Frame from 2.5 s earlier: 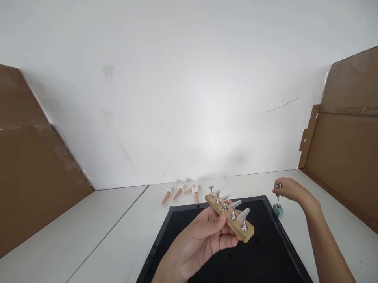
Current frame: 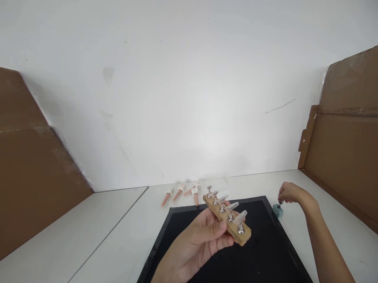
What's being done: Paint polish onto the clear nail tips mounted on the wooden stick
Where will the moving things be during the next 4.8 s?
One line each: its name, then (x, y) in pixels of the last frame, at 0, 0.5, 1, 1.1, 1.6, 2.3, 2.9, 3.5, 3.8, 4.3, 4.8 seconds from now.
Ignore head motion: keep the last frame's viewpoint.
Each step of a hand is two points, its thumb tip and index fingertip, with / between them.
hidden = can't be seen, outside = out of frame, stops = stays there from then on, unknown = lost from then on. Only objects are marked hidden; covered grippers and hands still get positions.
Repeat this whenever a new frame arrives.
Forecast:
wooden stick with clear nail tips: (227, 218) (226, 218) (225, 219) (224, 219) (216, 220) (223, 220) (224, 221) (223, 226) (222, 229) (236, 223) (233, 219)
silver nail polish brush cap: (282, 197) (282, 196) (281, 194) (280, 193) (275, 176) (278, 212) (276, 214) (278, 210) (281, 202) (277, 187) (275, 205)
left hand: (232, 222)/(234, 212) (232, 222)/(234, 213) (232, 223)/(231, 211) (230, 223)/(229, 210) (227, 227)/(225, 211) (238, 233)/(230, 210) (240, 235)/(231, 212) (239, 242)/(230, 215) (237, 245)/(229, 217) (247, 230)/(242, 214) (247, 229)/(242, 214)
right hand: (276, 200)/(276, 197) (277, 198)/(277, 196) (276, 195)/(276, 193) (275, 192)/(275, 193) (265, 175)/(264, 178) (257, 210)/(270, 223) (255, 213)/(271, 226) (257, 209)/(271, 221) (265, 198)/(270, 205) (275, 180)/(277, 193) (268, 198)/(265, 202)

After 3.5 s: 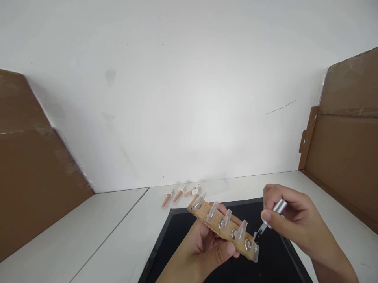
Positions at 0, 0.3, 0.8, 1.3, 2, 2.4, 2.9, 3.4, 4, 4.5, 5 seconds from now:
wooden stick with clear nail tips: (223, 226) (222, 229) (235, 224) (232, 220) (233, 220) (233, 219) (229, 224) (228, 222) (229, 221) (228, 226) (230, 220)
silver nail polish brush cap: (276, 211) (279, 204) (275, 189) (273, 206) (271, 214) (271, 215) (277, 208) (276, 213) (274, 216) (278, 212) (274, 220)
left hand: (239, 241)/(230, 216) (237, 245)/(229, 218) (247, 230)/(241, 215) (247, 230)/(242, 215) (248, 232)/(238, 212) (247, 234)/(238, 213) (242, 239)/(234, 218) (240, 236)/(232, 213) (240, 235)/(234, 213) (239, 238)/(231, 216) (241, 232)/(233, 212)
right hand: (256, 210)/(269, 222) (263, 199)/(268, 206) (273, 182)/(276, 194) (266, 200)/(264, 203) (270, 216)/(265, 217) (273, 217)/(264, 222) (277, 208)/(269, 209) (280, 215)/(269, 214) (276, 221)/(266, 216) (282, 213)/(272, 213) (277, 227)/(265, 222)

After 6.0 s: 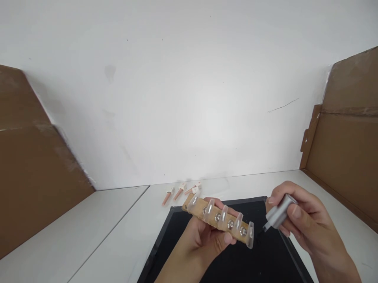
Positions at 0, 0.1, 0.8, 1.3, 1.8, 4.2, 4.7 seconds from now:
wooden stick with clear nail tips: (217, 219) (215, 217) (218, 219) (220, 219) (218, 225) hidden (218, 229)
silver nail polish brush cap: (281, 211) (277, 209) (277, 216) (275, 217) (278, 211) (280, 210) (282, 215)
left hand: (235, 230)/(224, 211) (234, 226)/(223, 211) (241, 224)/(232, 214) (244, 224)/(234, 214) (243, 231)/(232, 218) unknown
right hand: (286, 206)/(270, 210) (283, 207)/(270, 209) (264, 209)/(274, 227) (260, 211)/(271, 228) (270, 202)/(274, 220) (272, 204)/(275, 221) (273, 212)/(276, 222)

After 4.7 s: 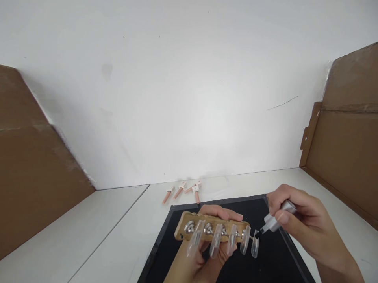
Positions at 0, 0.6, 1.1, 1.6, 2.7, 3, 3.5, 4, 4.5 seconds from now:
wooden stick with clear nail tips: (213, 230) (209, 229) (216, 218) (214, 227) (219, 218) (214, 227) (218, 219) (214, 224) (213, 234)
silver nail polish brush cap: (279, 215) (284, 213) (277, 223) (284, 212) (276, 228) (283, 215) (277, 228) (286, 222) (283, 211)
left hand: (241, 232)/(227, 221) (236, 238)/(223, 221) (234, 230)/(219, 208) (231, 244)/(219, 219) (235, 230)/(223, 209) (228, 242)/(217, 216) (232, 233)/(222, 210) (227, 239)/(218, 214) (227, 252)/(218, 222)
right hand: (270, 213)/(273, 223) (282, 203)/(276, 217) (273, 217)/(270, 228) (282, 202)/(275, 214) (275, 225)/(268, 235) (281, 209)/(275, 221) (278, 225)/(268, 236) (286, 219)/(276, 230) (283, 202)/(275, 213)

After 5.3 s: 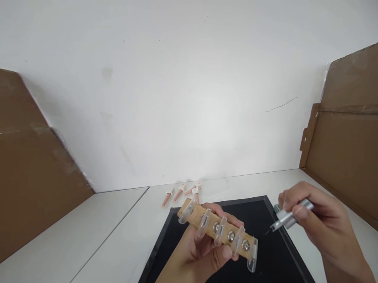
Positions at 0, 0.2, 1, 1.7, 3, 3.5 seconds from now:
wooden stick with clear nail tips: (217, 230) (219, 221) (219, 220) (218, 224) (213, 228) (213, 224)
silver nail polish brush cap: (294, 213) (290, 229) (290, 231) (287, 225) (291, 220) (291, 225)
left hand: (237, 248)/(223, 221) (240, 235)/(225, 213) (245, 230)/(232, 213) (245, 236)/(232, 218) (240, 238)/(227, 221) (242, 240)/(226, 218)
right hand: (291, 204)/(286, 220) (287, 224)/(280, 238) (270, 225)/(279, 243) (268, 220)/(277, 237) (274, 213)/(282, 230) (277, 216)/(281, 234)

